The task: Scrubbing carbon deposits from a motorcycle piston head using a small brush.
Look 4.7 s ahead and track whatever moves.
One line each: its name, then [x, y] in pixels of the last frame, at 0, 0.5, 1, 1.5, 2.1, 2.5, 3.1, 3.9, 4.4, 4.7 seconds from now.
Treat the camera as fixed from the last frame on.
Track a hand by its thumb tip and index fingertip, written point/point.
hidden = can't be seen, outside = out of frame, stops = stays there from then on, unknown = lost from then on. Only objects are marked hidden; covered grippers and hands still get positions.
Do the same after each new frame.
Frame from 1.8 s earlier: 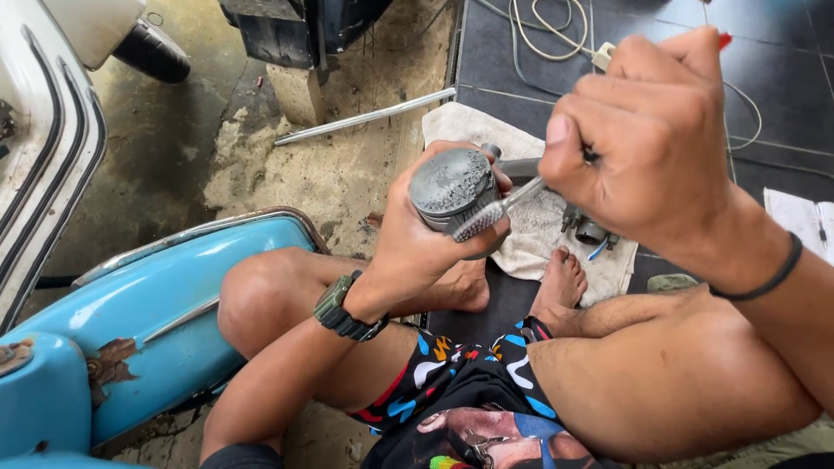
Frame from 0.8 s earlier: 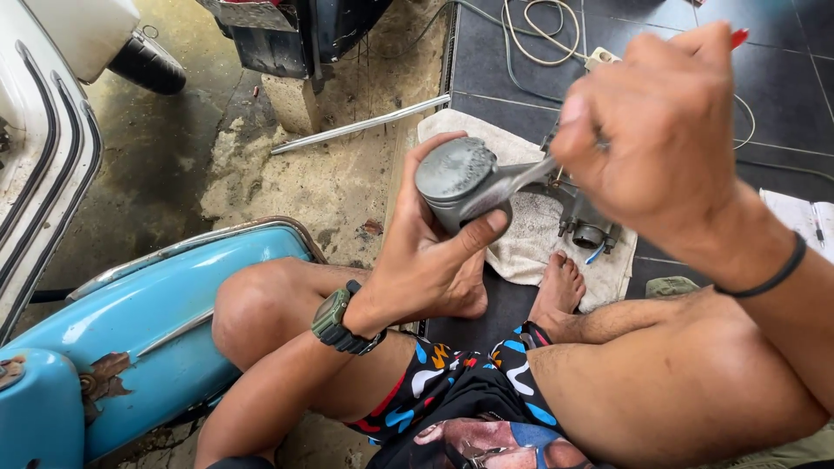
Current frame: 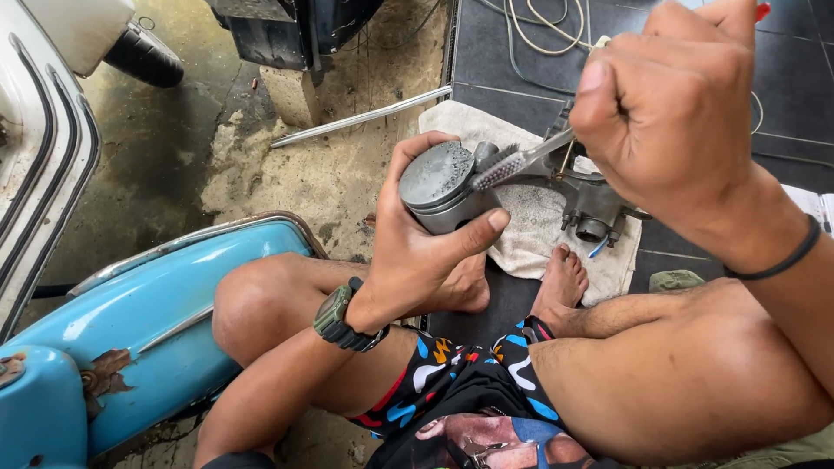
gray metal piston: [443, 186] [450, 189] [454, 185] [453, 186] [461, 180] [448, 181] [449, 179] [441, 189] [456, 183] [449, 176]
red-handled toothbrush: [553, 143] [532, 177] [518, 188] [552, 157] [548, 157] [531, 172] [528, 182] [529, 177] [562, 136] [546, 156]
left hand: [500, 228]/[456, 145] [506, 233]/[459, 138] [506, 230]/[458, 137] [505, 228]/[462, 137] [501, 230]/[458, 126] [504, 230]/[452, 129] [502, 236]/[440, 124] [501, 231]/[450, 140] [483, 232]/[450, 130] [498, 221]/[447, 125]
right hand: [592, 58]/[613, 121] [554, 97]/[571, 136] [538, 108]/[552, 146] [584, 77]/[593, 127] [577, 84]/[584, 125] [556, 91]/[565, 130] [552, 99]/[573, 147] [545, 96]/[568, 139] [579, 68]/[599, 125] [579, 78]/[582, 110]

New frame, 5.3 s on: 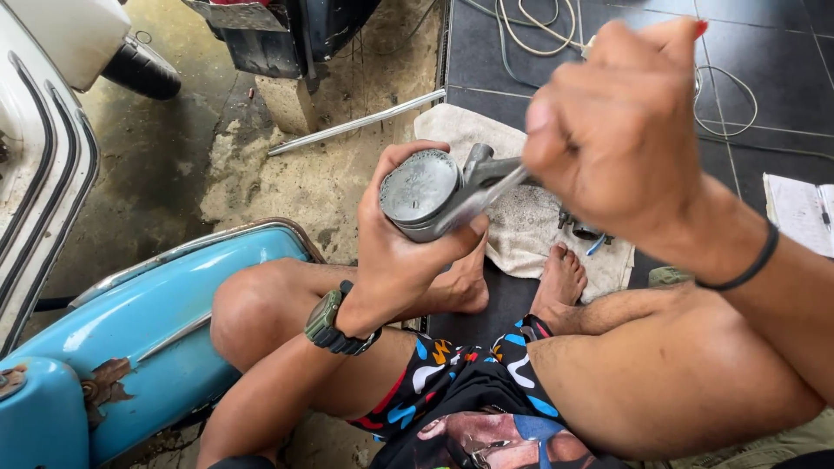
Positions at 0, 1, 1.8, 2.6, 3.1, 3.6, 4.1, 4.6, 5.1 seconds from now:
gray metal piston: [425, 193] [431, 185] [435, 185] [435, 169] [425, 195] [437, 209] [474, 237] [496, 274] [494, 272]
red-handled toothbrush: [511, 180] [499, 181] [514, 176] [539, 132] [512, 181] [527, 186] [518, 192] [525, 224] [515, 231]
left hand: [480, 229]/[444, 151] [485, 232]/[431, 144] [493, 225]/[432, 134] [481, 213]/[420, 120] [479, 228]/[425, 145] [484, 238]/[442, 155] [500, 269]/[487, 189] [501, 301]/[508, 216] [499, 296]/[510, 228]
right hand: [530, 108]/[550, 143] [513, 106]/[536, 142] [530, 108]/[551, 141] [573, 53]/[599, 114] [510, 108]/[552, 144] [502, 126]/[576, 156] [478, 164]/[530, 179] [488, 184]/[540, 201] [503, 158]/[560, 165]

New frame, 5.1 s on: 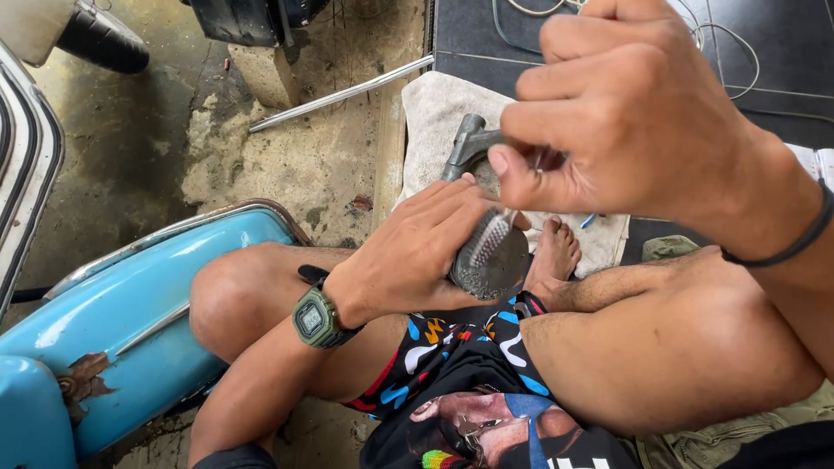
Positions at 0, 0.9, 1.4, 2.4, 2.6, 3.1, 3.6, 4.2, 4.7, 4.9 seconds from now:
gray metal piston: [490, 255] [470, 218] [434, 205] [436, 206] [428, 200] [432, 202] [443, 203] [443, 214] stops
red-handled toothbrush: [511, 212] [509, 182] [512, 193] [486, 235] [512, 191] [506, 190] [486, 230] [472, 245] [498, 206] [486, 212]
left hand: [495, 280]/[506, 208] [501, 258]/[486, 160] [484, 228]/[451, 144] [486, 253]/[447, 154] [474, 222]/[438, 148] [477, 223]/[446, 152] [474, 244]/[457, 157] [480, 239]/[464, 165] [486, 232]/[467, 164] [485, 232]/[466, 166]
right hand: [498, 133]/[560, 139] [510, 102]/[559, 128] [518, 110]/[559, 134] [484, 144]/[530, 161] [526, 102]/[560, 123] [511, 103]/[555, 126] [481, 141]/[531, 157] [450, 165]/[508, 170] [488, 113]/[554, 141] [474, 125]/[528, 140]

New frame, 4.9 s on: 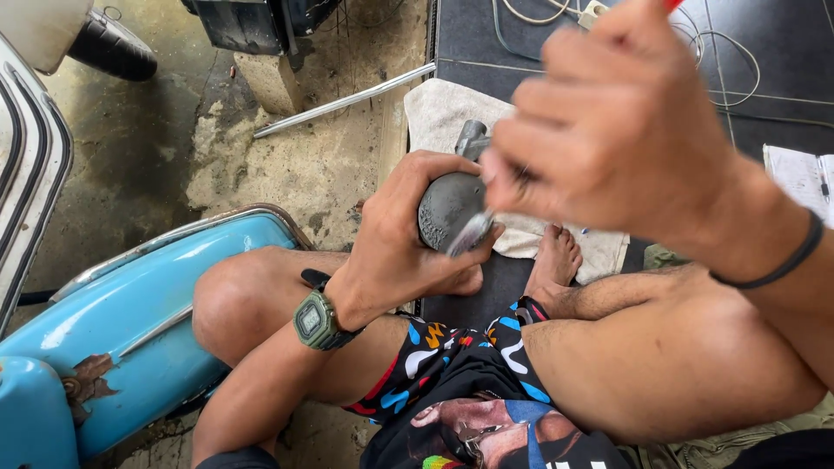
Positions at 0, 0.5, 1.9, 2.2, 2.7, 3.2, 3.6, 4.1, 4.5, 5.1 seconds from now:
gray metal piston: [452, 212] [452, 231] [495, 271] [492, 274] [481, 260] [482, 279] [480, 261] [464, 284] [477, 260] [474, 262]
red-handled toothbrush: [490, 215] [475, 253] [508, 229] [499, 253] [508, 208] [488, 242] [513, 197] [473, 259] [500, 209] [499, 205]
left hand: [489, 235]/[471, 168] [491, 257]/[484, 181] [493, 300]/[499, 227] [493, 297]/[501, 223] [487, 289]/[498, 200] [487, 268]/[489, 238] [485, 287]/[499, 206] [471, 261]/[485, 247] [483, 283]/[490, 207] [474, 299]/[491, 212]
right hand: [479, 128]/[533, 143] [448, 172]/[499, 174] [476, 162]/[543, 181] [472, 173]/[542, 192] [469, 156]/[530, 166] [441, 204]/[491, 194] [469, 160]/[515, 161] [433, 222]/[483, 207] [464, 160]/[505, 159] [456, 166]/[504, 162]

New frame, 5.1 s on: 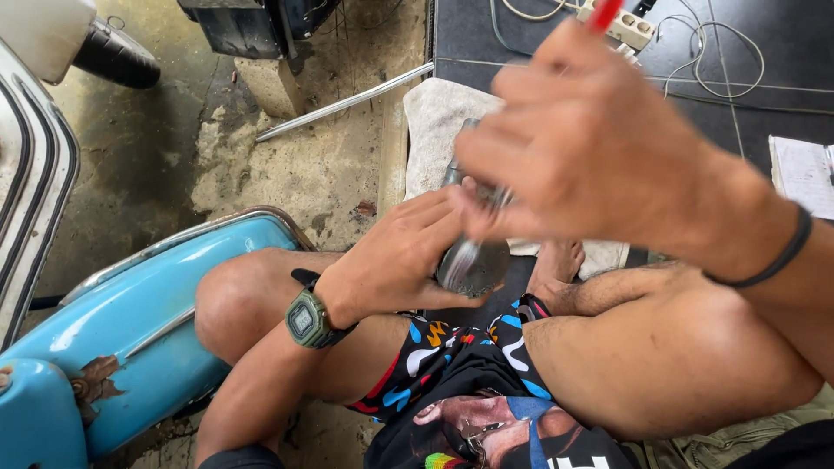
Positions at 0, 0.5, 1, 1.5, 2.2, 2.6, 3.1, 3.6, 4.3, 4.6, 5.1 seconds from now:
gray metal piston: [473, 263] [469, 279] [471, 258] [466, 272] [465, 252] [468, 266] [470, 255] [469, 262] [465, 248] [462, 244] [442, 226]
red-handled toothbrush: [494, 206] [477, 246] [506, 187] [474, 236] [506, 182] [484, 231] [503, 185] [489, 213] [501, 201] [506, 191] [502, 191]
left hand: [474, 300]/[488, 213] [469, 272]/[480, 238] [487, 283]/[491, 215] [479, 288]/[463, 240] [483, 277]/[489, 209] [489, 278]/[477, 226] [484, 284]/[489, 208] [478, 292]/[483, 220] [485, 272]/[485, 196] [483, 269]/[483, 200] [480, 265]/[470, 189]
right hand: [450, 168]/[498, 163] [432, 207]/[483, 197] [462, 140]/[516, 144] [435, 195]/[479, 192] [464, 142]/[515, 145] [447, 177]/[493, 187] [472, 141]/[517, 148] [439, 163]/[487, 168] [457, 151]/[513, 156] [456, 146]/[510, 153] [459, 138]/[512, 149]

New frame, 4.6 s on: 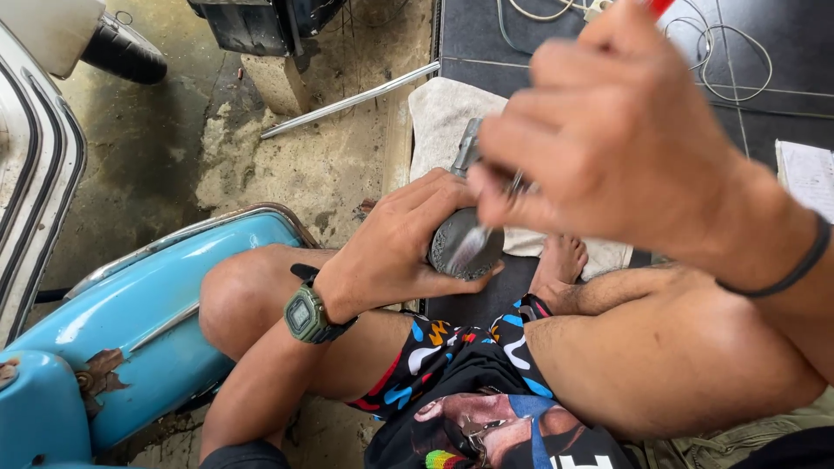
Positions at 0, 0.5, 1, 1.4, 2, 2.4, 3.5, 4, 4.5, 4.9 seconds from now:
gray metal piston: [465, 244] [446, 226] [430, 207] [411, 196] [409, 187] [417, 198] [419, 203] [412, 204] [416, 198] [419, 201]
red-handled toothbrush: [509, 191] [506, 192] [505, 196] [518, 162] [505, 161] [500, 178] [490, 197] [481, 222] [507, 174] [482, 220]
left hand: [486, 269]/[487, 200] [483, 265]/[474, 190] [479, 259]/[451, 162] [469, 214]/[424, 145] [467, 211]/[420, 139] [472, 211]/[429, 145] [468, 197]/[428, 152] [470, 230]/[424, 152] [470, 203]/[426, 143] [469, 220]/[429, 148]
right hand: [461, 146]/[514, 154] [464, 138]/[517, 150] [459, 143]/[513, 149] [523, 80]/[559, 102] [496, 93]/[528, 117] [491, 110]/[531, 126] [478, 123]/[520, 142] [465, 143]/[506, 162] [510, 92]/[544, 116] [474, 136]/[508, 149]

